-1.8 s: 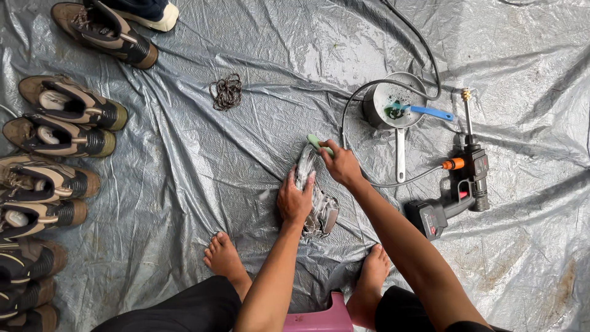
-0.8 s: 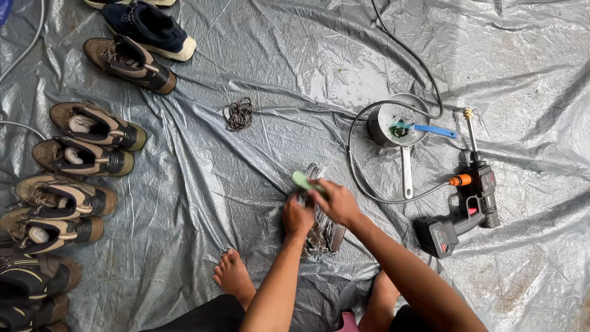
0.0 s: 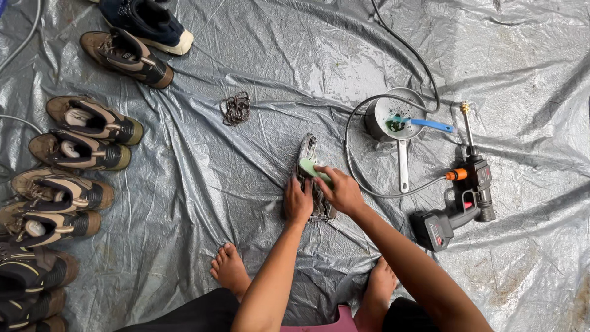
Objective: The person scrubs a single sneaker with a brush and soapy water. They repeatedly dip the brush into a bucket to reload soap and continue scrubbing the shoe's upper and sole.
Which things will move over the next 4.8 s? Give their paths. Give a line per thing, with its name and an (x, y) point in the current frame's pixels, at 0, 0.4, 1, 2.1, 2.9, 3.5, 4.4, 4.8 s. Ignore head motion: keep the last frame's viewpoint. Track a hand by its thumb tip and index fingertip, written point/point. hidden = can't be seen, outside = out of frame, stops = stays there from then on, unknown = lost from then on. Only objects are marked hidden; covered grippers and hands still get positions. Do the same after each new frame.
soapy brown sneaker: (314, 187) (312, 187) (313, 184) (315, 189) (317, 189) (313, 186) (299, 200) (302, 195)
light green scrub brush: (314, 171) (314, 161) (318, 142) (302, 166) (302, 162) (403, 126) (314, 208) (322, 201)
left hand: (309, 181)/(297, 174) (306, 179)/(293, 172) (304, 179)/(292, 175) (308, 178)/(299, 177) (310, 179)/(301, 179) (307, 180)/(293, 175) (303, 199)/(305, 204) (305, 197)/(306, 201)
right hand: (316, 180)/(315, 170) (314, 173)/(316, 166) (319, 147)/(319, 143) (307, 176)/(311, 170) (309, 174)/(311, 163) (400, 132)/(408, 127) (322, 205)/(328, 193) (329, 207)/(336, 196)

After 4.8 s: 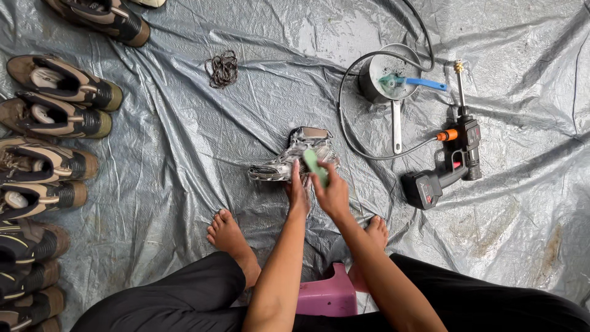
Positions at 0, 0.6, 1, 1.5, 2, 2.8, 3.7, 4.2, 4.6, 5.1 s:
soapy brown sneaker: (295, 160) (312, 158) (325, 155) (315, 149) (293, 153) (293, 156) (294, 154) (297, 151) (298, 155) (297, 149)
light green scrub brush: (315, 166) (356, 139) (347, 147) (327, 141) (388, 87) (304, 139) (305, 131) (300, 164) (312, 136) (300, 161)
left hand: (299, 161)/(299, 168) (299, 130)/(307, 145) (300, 144)/(296, 142) (328, 185)/(298, 162) (270, 153)/(262, 149) (280, 154)/(273, 164) (282, 154)/(278, 163) (285, 158)/(279, 167) (287, 156)/(280, 164) (290, 176)/(304, 190)
right hand: (322, 172)/(329, 161) (331, 156)/(341, 154) (330, 160)/(336, 163) (317, 150)/(320, 159) (379, 92)/(389, 89) (308, 149)/(307, 137) (307, 143)/(308, 132) (304, 175)/(306, 165) (313, 149)/(313, 135) (303, 172)/(303, 159)

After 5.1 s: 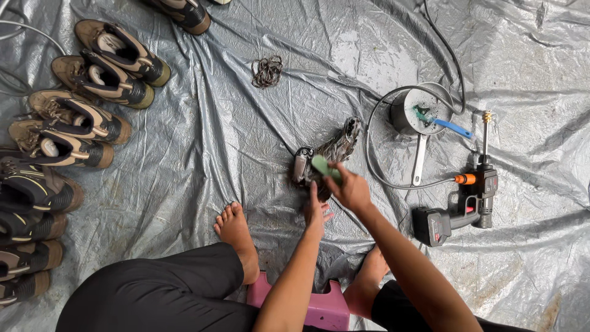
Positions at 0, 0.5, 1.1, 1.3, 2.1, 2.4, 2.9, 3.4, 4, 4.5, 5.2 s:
light green scrub brush: (325, 169) (320, 184) (344, 151) (326, 163) (347, 147) (364, 146) (365, 145) (347, 153) (327, 169) (360, 147) (332, 164)
left hand: (312, 181)/(320, 198) (317, 181)/(317, 186) (316, 186)/(313, 192) (313, 177)/(307, 184) (321, 168)/(305, 167) (326, 170)/(306, 166) (328, 169)/(309, 165) (325, 171)/(306, 162) (334, 178)/(312, 161) (325, 171)/(306, 162) (322, 169)/(305, 160)
right hand: (326, 180)/(328, 167) (320, 197)/(323, 185) (342, 163)/(345, 150) (324, 175)/(327, 163) (343, 156)/(347, 146) (358, 153)/(362, 147) (357, 152)/(364, 145) (346, 164)/(350, 154) (329, 178)/(331, 167) (355, 155)/(360, 148) (333, 175)/(336, 165)

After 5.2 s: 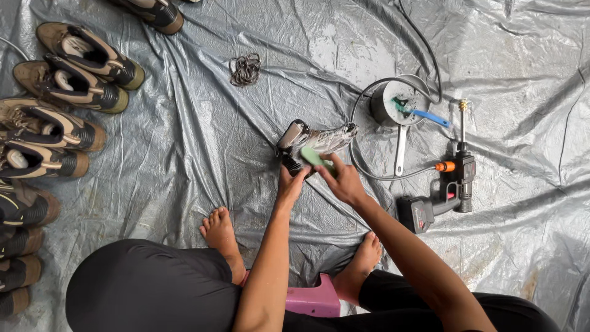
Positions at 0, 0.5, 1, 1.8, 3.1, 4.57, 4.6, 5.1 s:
soapy brown sneaker: (313, 144) (313, 148) (310, 149) (319, 149) (307, 146) (307, 154) stops
light green scrub brush: (315, 160) (309, 173) (336, 145) (319, 156) (330, 156) (344, 125) (348, 121) (349, 117)
left hand: (307, 165)/(289, 157) (298, 173)/(291, 170) (291, 164)/(284, 161) (315, 175)/(292, 158) (299, 169)/(276, 162) (319, 172)/(319, 145) stops
right hand: (317, 171)/(320, 161) (311, 181)/(312, 171) (333, 155)/(337, 146) (321, 168)/(324, 156) (331, 167)/(332, 156) (341, 137)/(342, 130) (344, 130)/(346, 123) (346, 123)/(349, 118)

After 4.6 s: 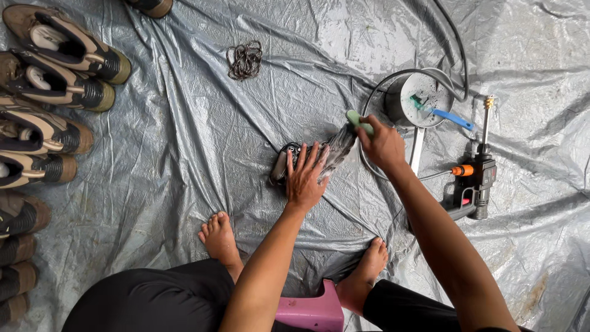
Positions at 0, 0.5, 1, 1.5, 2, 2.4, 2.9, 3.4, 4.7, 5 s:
light green scrub brush: (360, 123) (361, 118) (368, 128) (348, 131) (340, 145) (357, 141) (343, 162) (348, 142) (348, 149) (350, 136)
right hand: (355, 133)/(358, 124) (358, 125)/(361, 119) (363, 135)/(365, 130) (345, 141)/(349, 132) (340, 156)/(339, 149) (357, 154)/(358, 142) (346, 176)/(345, 161) (345, 153)/(347, 145) (353, 160)/(349, 151) (348, 149)/(351, 138)

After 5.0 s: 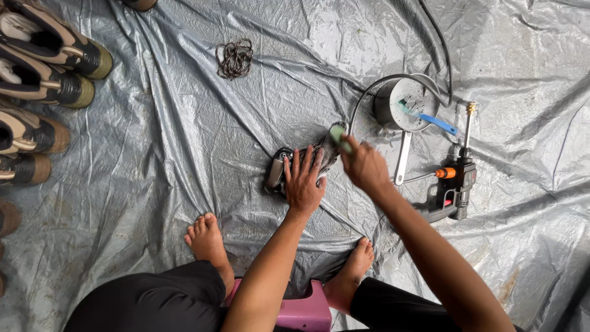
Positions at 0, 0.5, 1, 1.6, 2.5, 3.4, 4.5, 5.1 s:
light green scrub brush: (341, 139) (343, 142) (410, 111) (337, 153) (346, 149) (334, 153) (344, 116) (345, 132)
right hand: (339, 152)/(342, 141) (341, 156)/(342, 146) (400, 118)/(405, 113) (336, 162)/(337, 148) (344, 159)/(346, 145) (337, 165)/(335, 156) (339, 123)/(342, 117) (339, 140)/(343, 135)

